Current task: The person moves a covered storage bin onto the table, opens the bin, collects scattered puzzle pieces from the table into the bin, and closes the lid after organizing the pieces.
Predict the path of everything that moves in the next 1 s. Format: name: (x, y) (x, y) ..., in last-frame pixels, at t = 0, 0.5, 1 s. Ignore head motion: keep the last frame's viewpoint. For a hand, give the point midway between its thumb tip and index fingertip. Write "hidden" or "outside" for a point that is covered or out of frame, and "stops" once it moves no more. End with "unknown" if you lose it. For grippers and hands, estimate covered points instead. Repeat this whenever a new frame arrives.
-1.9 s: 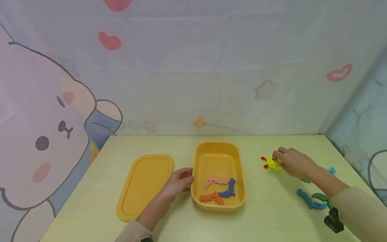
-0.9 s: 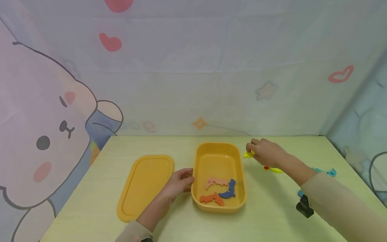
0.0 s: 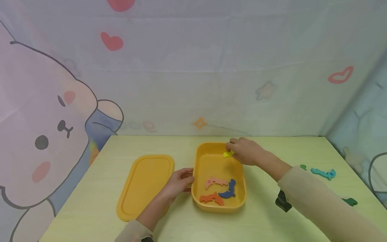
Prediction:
curved yellow puzzle piece: (229, 154) (222, 159) (219, 162)
right hand: (227, 153) (222, 158) (218, 161)

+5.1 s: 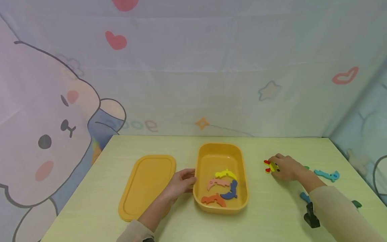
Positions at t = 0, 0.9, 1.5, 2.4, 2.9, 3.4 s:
round yellow face puzzle piece with red antennae: (274, 167) (271, 162) (266, 157) (253, 149) (245, 145) hidden
right hand: (264, 166) (261, 161) (258, 156) (246, 147) (237, 146) unknown

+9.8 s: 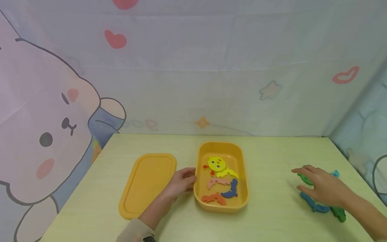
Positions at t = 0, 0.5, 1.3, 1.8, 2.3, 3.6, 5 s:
curved medium-blue puzzle piece: (314, 205) (314, 205) (310, 200) (308, 199) (307, 199) (300, 184) (282, 162)
right hand: (287, 177) (292, 187) (295, 195) (294, 195) (294, 194) (288, 179) (272, 160)

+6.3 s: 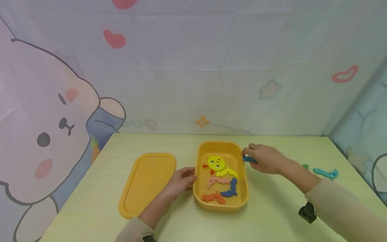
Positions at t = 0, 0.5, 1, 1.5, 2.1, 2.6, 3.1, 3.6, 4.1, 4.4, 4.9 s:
curved medium-blue puzzle piece: (249, 159) (236, 164) (225, 168) (219, 175) (221, 186) stops
right hand: (242, 158) (230, 162) (221, 167) (212, 174) (210, 172) unknown

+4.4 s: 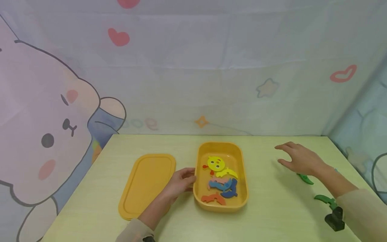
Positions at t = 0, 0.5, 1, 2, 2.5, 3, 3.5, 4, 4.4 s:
curved bright green puzzle piece: (305, 178) (305, 178) (305, 178) (302, 173) (303, 174) (301, 173) (298, 169) (291, 163) (284, 160)
right hand: (271, 153) (281, 157) (287, 164) (291, 170) (292, 172) (291, 171) (288, 167) (281, 161) (275, 158)

